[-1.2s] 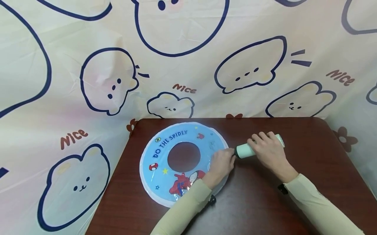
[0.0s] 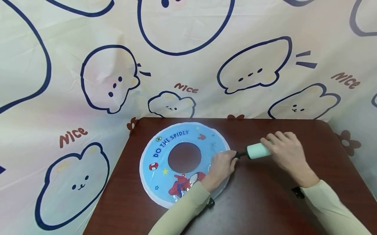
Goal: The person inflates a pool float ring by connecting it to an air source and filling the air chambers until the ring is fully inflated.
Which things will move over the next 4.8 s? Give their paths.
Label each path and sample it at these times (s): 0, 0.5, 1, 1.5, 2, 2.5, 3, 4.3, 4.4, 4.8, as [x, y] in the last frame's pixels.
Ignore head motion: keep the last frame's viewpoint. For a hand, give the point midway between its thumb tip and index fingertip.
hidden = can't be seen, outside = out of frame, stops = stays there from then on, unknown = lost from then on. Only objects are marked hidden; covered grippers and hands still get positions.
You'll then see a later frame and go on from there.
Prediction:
mint green hand air pump: [263, 149] [257, 151] [274, 150] [279, 148] [258, 152] [257, 153] [267, 149] [254, 152] stops
right hand: [263, 143] [257, 146] [278, 144] [282, 142] [256, 146] [257, 147] [270, 142] [253, 146] stops

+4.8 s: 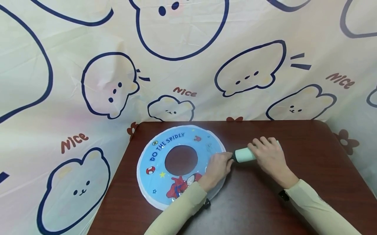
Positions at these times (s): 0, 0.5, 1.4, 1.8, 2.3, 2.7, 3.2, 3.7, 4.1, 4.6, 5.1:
mint green hand air pump: [250, 154] [264, 149] [265, 150] [250, 152] [258, 150] [272, 147] [261, 151] [247, 151] [248, 149] [261, 147] [275, 141]
right hand: [251, 147] [267, 143] [266, 143] [250, 147] [262, 145] [279, 142] [266, 144] [245, 146] [249, 143] [266, 140] [279, 135]

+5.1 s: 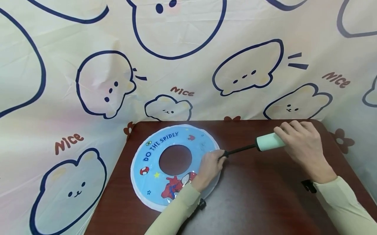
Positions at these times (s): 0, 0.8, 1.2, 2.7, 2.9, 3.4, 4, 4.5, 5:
mint green hand air pump: [273, 140] [244, 151] [254, 149] [250, 151] [256, 151] [279, 145] [246, 156] [255, 153] [277, 147]
right hand: [276, 135] [244, 145] [258, 144] [252, 148] [261, 147] [286, 142] [250, 150] [259, 150] [282, 145]

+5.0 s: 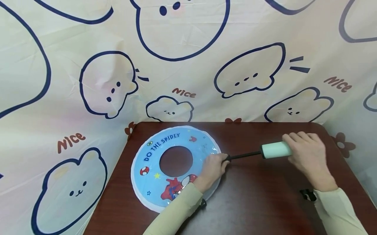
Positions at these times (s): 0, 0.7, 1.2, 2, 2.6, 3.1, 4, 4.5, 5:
mint green hand air pump: [278, 149] [252, 155] [246, 157] [256, 154] [271, 148] [244, 156] [264, 153] [258, 155] [250, 158]
right hand: [283, 148] [254, 150] [247, 151] [260, 149] [274, 143] [245, 150] [269, 147] [261, 150] [252, 154]

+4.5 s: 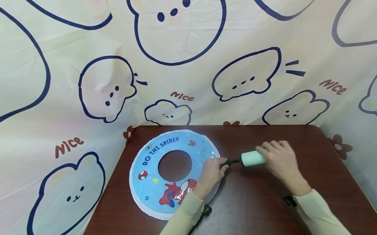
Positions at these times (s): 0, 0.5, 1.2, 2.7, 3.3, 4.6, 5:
mint green hand air pump: [257, 157] [249, 161] [263, 156] [244, 158] [256, 155] [246, 156] [242, 157]
right hand: [259, 152] [251, 156] [268, 150] [245, 153] [259, 152] [245, 151] [240, 151]

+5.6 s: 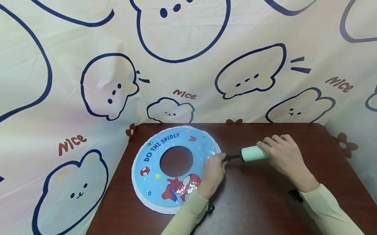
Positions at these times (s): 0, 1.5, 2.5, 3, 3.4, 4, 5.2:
mint green hand air pump: [257, 153] [244, 154] [269, 148] [258, 151] [248, 154] [247, 153] [270, 147]
right hand: [261, 148] [241, 147] [273, 141] [262, 143] [247, 147] [248, 146] [273, 140]

